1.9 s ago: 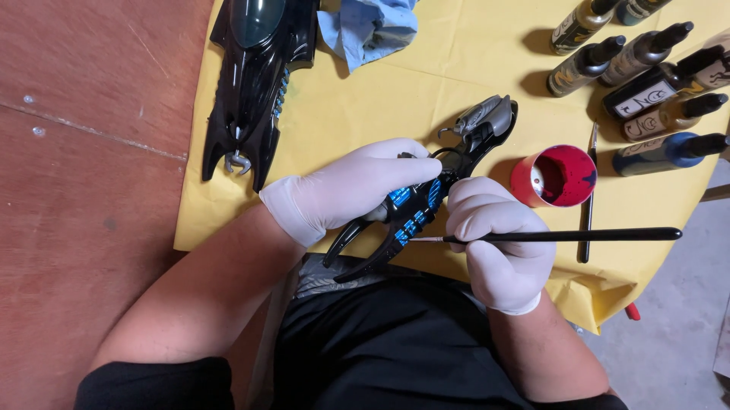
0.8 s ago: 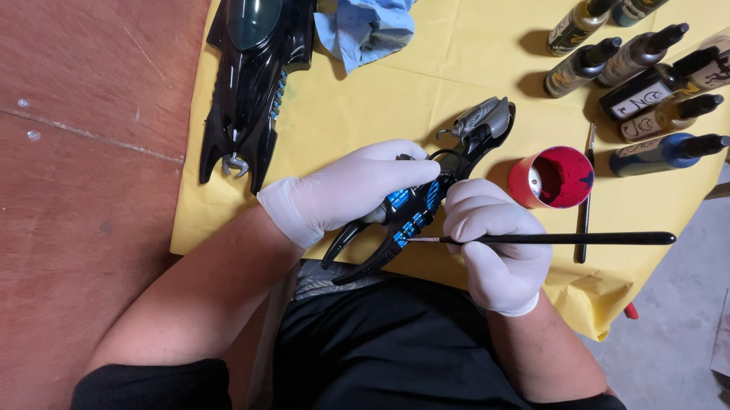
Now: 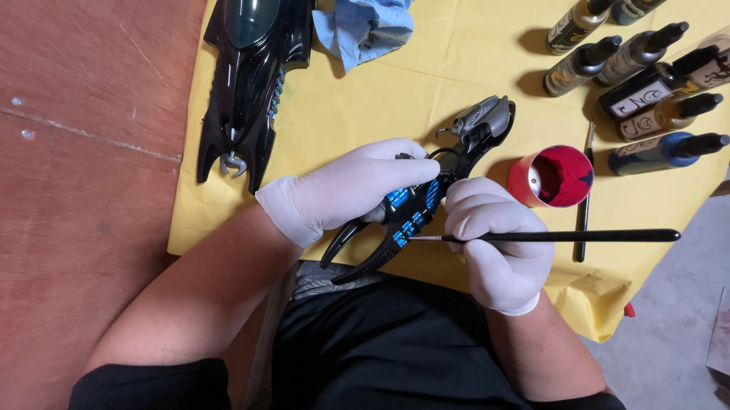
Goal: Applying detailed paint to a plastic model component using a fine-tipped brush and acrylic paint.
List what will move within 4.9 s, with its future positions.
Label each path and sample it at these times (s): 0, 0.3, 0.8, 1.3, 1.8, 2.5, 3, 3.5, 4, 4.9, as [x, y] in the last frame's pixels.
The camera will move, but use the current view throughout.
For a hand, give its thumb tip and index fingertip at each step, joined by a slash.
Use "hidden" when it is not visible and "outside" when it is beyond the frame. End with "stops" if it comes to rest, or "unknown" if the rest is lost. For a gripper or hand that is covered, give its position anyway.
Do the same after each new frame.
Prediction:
black model part with blue details: [429, 194] [428, 195] [423, 188] [405, 172] [382, 152] [387, 129] [388, 123] [397, 125] [402, 122] [402, 120]
long black fine-tipped paintbrush: [544, 236] [542, 237] [628, 254] [645, 305] [625, 305] [585, 336] [550, 363] [575, 277] [563, 276] [559, 276]
left hand: [431, 168]/[426, 173] [431, 168]/[427, 173] [423, 159]/[425, 174] [389, 161]/[412, 144] [363, 146]/[386, 111] [363, 117]/[388, 87] [367, 112]/[391, 88] [374, 113]/[374, 85] [376, 113]/[375, 84] [377, 110]/[382, 84]
right hand: [468, 242]/[459, 235] [466, 243]/[458, 236] [561, 257]/[555, 241] [592, 295]/[597, 275] [568, 278]/[571, 268] outside/[544, 383] [584, 358]/[600, 336] [532, 264]/[540, 258] [520, 264]/[527, 257] [517, 262]/[523, 257]

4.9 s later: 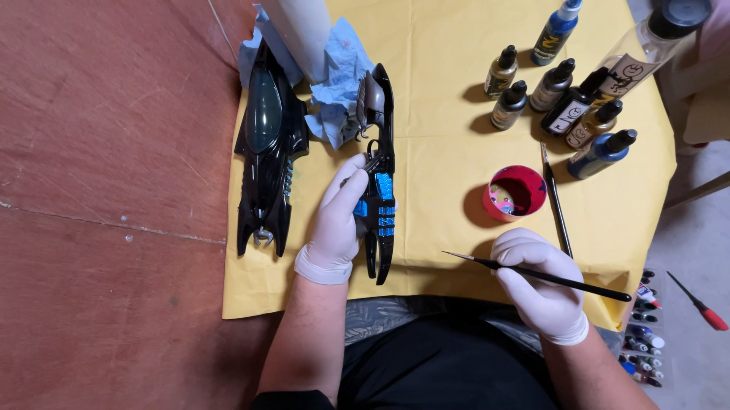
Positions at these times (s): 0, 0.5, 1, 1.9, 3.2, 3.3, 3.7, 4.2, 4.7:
black model part with blue details: [383, 177] [382, 180] [380, 177] [383, 176] [365, 166] [361, 166] [339, 172] stops
long black fine-tipped paintbrush: [537, 274] [595, 281] [601, 204] [610, 242] [494, 233] [504, 241] [474, 251] [460, 248] [451, 249]
left hand: [360, 173]/[364, 154] [364, 174]/[377, 156] [368, 181]/[387, 160] [365, 172]/[380, 155] [351, 172]/[367, 154] [348, 174]/[364, 156] [331, 183]/[331, 154] stops
right hand: [499, 270]/[503, 264] [570, 281]/[558, 267] [564, 196]/[567, 192] [603, 248]/[607, 232] [435, 213]/[439, 204] [432, 215]/[440, 208] [411, 220]/[418, 215] [396, 216]/[404, 212] [392, 216]/[398, 213]

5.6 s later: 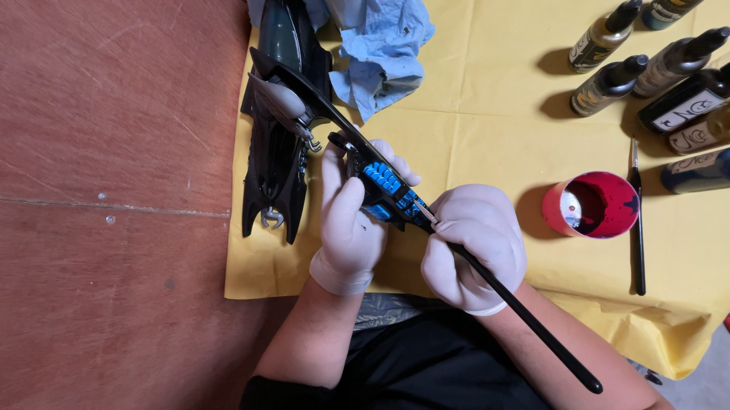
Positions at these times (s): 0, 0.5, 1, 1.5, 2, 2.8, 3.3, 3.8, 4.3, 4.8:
black model part with blue details: [366, 161] [365, 160] [366, 159] [366, 160] [366, 160] [366, 160] [366, 160] [368, 159] [468, 180] [480, 181]
long black fine-tipped paintbrush: [505, 294] [503, 294] [503, 294] [502, 295] [503, 295] [505, 297] [504, 296] [719, 341] [729, 273] [680, 243]
left hand: [360, 176]/[355, 138] [360, 177]/[353, 137] [360, 176]/[353, 135] [360, 179]/[353, 134] [360, 180]/[351, 132] [360, 179]/[352, 134] [359, 178]/[351, 131] [361, 176]/[366, 131] [448, 181]/[479, 160] [466, 180]/[490, 159]
right hand: [431, 234]/[437, 229] [428, 232]/[434, 230] [427, 232]/[433, 230] [427, 233]/[433, 230] [429, 234]/[436, 229] [429, 234]/[436, 230] [428, 234]/[435, 230] [648, 310]/[660, 300] [646, 232]/[650, 227] [626, 219]/[622, 207]

